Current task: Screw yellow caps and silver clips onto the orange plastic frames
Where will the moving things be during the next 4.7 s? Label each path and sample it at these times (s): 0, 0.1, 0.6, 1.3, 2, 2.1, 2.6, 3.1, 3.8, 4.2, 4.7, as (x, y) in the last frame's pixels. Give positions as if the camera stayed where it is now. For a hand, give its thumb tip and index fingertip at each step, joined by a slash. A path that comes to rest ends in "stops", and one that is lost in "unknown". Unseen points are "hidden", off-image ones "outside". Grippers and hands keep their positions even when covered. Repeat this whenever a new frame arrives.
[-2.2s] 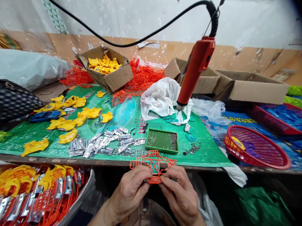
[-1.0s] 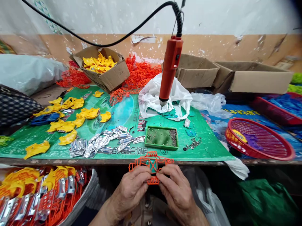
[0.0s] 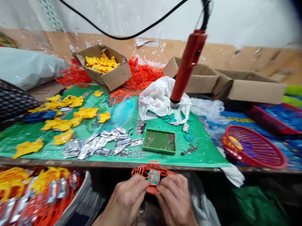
orange plastic frame: (153, 176) (151, 185) (159, 195) (148, 188) (151, 192) (150, 194) (147, 180) (138, 168) (142, 163) stops
red electric screwdriver: (188, 67) (188, 67) (188, 67) (188, 67) (188, 67) (188, 67) (188, 67) (182, 78) (166, 99) (166, 102) (166, 103)
silver clip: hidden (152, 199) (162, 186) (149, 176) (155, 187) (155, 189) (149, 181) (136, 166) (140, 164) (140, 160) (140, 161)
left hand: (143, 189)/(153, 192) (148, 197)/(153, 203) (167, 191)/(156, 196) (151, 181)/(153, 188) (154, 198)/(154, 204) (154, 202)/(156, 205) (150, 186)/(156, 193) (139, 170)/(148, 166) (143, 165)/(150, 165) (143, 164)/(151, 164) (143, 164)/(149, 166)
right hand: (159, 191)/(156, 192) (158, 199)/(159, 200) (166, 186)/(169, 187) (160, 142)/(156, 137) (155, 187)/(156, 192) (156, 188)/(158, 193) (153, 174)/(152, 164) (173, 90)/(179, 77) (150, 104)/(157, 104) (151, 107)/(156, 106) (150, 108)/(156, 107)

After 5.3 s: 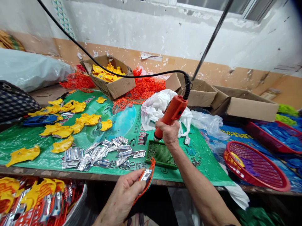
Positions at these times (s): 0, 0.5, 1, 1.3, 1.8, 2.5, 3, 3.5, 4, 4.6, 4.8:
orange plastic frame: (148, 178) (145, 179) (147, 177) (146, 177) (147, 179) (147, 186) (143, 176) (145, 172) (142, 176) (144, 172) (143, 173)
red electric screwdriver: (170, 117) (182, 112) (197, 146) (192, 147) (191, 151) (206, 154) (223, 125) (176, 118) (173, 118) stops
silver clip: (146, 176) (144, 175) (145, 176) (145, 176) (146, 177) (147, 181) (142, 172) (143, 170) (140, 167) (141, 165) (140, 168)
left hand: (150, 180)/(157, 180) (148, 181)/(154, 180) (149, 183)/(153, 184) (149, 183)/(152, 185) (150, 183)/(154, 183) (153, 187)/(157, 185) (150, 178)/(154, 174) (147, 173)/(148, 176) (144, 169)/(145, 172) (144, 166)/(144, 169) (143, 167)/(144, 171)
right hand: (156, 121)/(161, 119) (165, 118)/(169, 112) (174, 152)/(182, 122) (169, 156)/(178, 123) (166, 159)/(176, 127) (163, 166)/(167, 146) (180, 134)/(188, 119) (160, 125)/(163, 124) (159, 126)/(161, 126) (158, 125)/(160, 125) (156, 125)/(159, 124)

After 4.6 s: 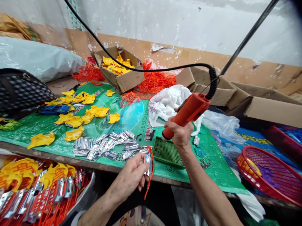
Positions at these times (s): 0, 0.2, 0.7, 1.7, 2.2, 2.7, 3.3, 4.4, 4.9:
orange plastic frame: (150, 171) (149, 172) (148, 175) (148, 175) hidden hidden (147, 178) hidden hidden
red electric screwdriver: (186, 116) (184, 117) (195, 115) (213, 149) hidden hidden (237, 132) (232, 80) (232, 80)
silver clip: (147, 163) (145, 166) (147, 171) (149, 170) hidden hidden (144, 176) hidden hidden
left hand: (150, 165)/(150, 168) (149, 165)/(149, 169) (149, 169)/(149, 174) (153, 168)/(150, 174) unknown
right hand: (166, 124)/(169, 123) (165, 124)/(168, 123) (173, 121)/(177, 121) (166, 161)/(176, 127) (156, 167)/(161, 161) (156, 166)/(161, 161) (187, 139)/(192, 139) (214, 97)/(204, 94) (201, 132)/(191, 131)

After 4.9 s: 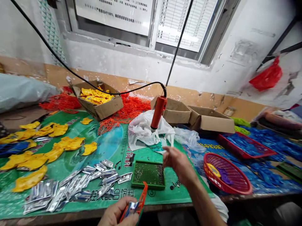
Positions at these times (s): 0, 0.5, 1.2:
orange plastic frame: hidden (149, 191) (125, 202)
silver clip: hidden (150, 185) (123, 195)
right hand: (169, 147)/(163, 147) (160, 199)/(161, 199) (176, 156)/(174, 154)

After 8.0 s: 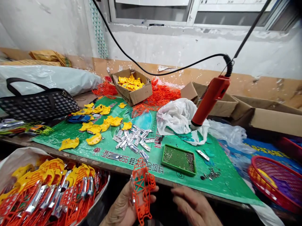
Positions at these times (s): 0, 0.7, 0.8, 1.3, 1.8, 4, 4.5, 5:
orange plastic frame: (142, 190) (134, 179) (135, 178) (141, 168) (152, 174) (197, 161) (202, 164) (222, 164)
silver clip: (132, 190) (126, 182) (126, 180) (132, 172) (142, 175) hidden hidden hidden
silver clip: (150, 140) (147, 142) (147, 143) (158, 154) (170, 173) (248, 170) (242, 170) (235, 171)
left hand: (134, 181)/(144, 176) (132, 166)/(136, 164) (132, 164)/(136, 162) (135, 155)/(144, 155) (146, 158)/(156, 160) (191, 153)/(197, 154) (197, 157)/(202, 158) (233, 174)/(236, 169)
right hand: (173, 198)/(167, 196) (150, 148)/(148, 149) (151, 145)/(149, 147) (160, 153)/(158, 151) (170, 170)/(166, 164) (242, 164)/(243, 164) unknown

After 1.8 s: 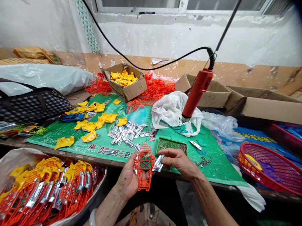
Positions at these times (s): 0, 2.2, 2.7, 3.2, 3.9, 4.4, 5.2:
orange plastic frame: (145, 166) (188, 151) (193, 153) (209, 152) (205, 155) (161, 149) (123, 154)
silver clip: (159, 163) (231, 155) (225, 156) (219, 157) (217, 159) (170, 154) (139, 130)
left hand: (139, 152)/(148, 153) (182, 144)/(187, 144) (188, 147)/(192, 147) (218, 160)/(222, 155) (215, 168)/(220, 158) (162, 152)/(167, 147) (123, 150)/(125, 147)
right hand: (160, 161)/(158, 155) (228, 151)/(230, 151) unknown

